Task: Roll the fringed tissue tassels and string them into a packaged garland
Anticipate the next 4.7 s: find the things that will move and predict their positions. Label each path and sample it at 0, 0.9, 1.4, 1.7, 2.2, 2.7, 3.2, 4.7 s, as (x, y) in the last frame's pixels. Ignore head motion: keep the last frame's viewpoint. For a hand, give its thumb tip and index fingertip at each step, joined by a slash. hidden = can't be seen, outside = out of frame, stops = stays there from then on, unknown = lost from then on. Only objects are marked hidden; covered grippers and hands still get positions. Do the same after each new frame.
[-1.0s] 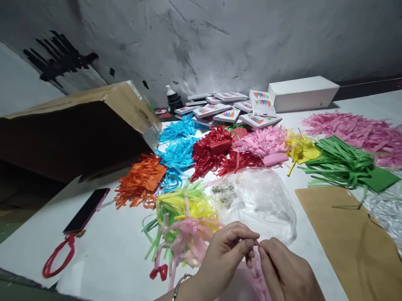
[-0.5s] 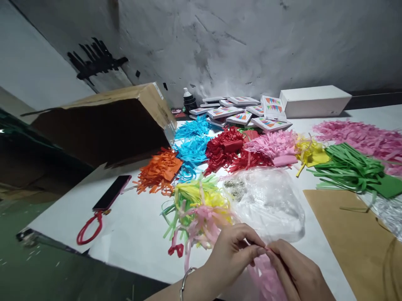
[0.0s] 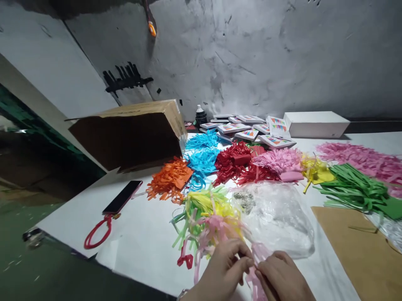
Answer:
pink fringed tissue tassel: (256, 276) (218, 225) stops
bunch of dark red fringed tissue: (233, 161) (233, 161) (233, 161) (233, 161) (232, 158) (248, 154) (256, 212) (268, 249)
left hand: (255, 264)/(250, 273) (216, 202)/(225, 196) (235, 176)/(238, 179) (256, 176)/(255, 173) (246, 160)/(245, 156) (240, 140)/(243, 140) (260, 187)/(263, 190) (263, 235)/(268, 213)
right hand: (260, 272)/(258, 285) (249, 213)/(243, 212) unknown

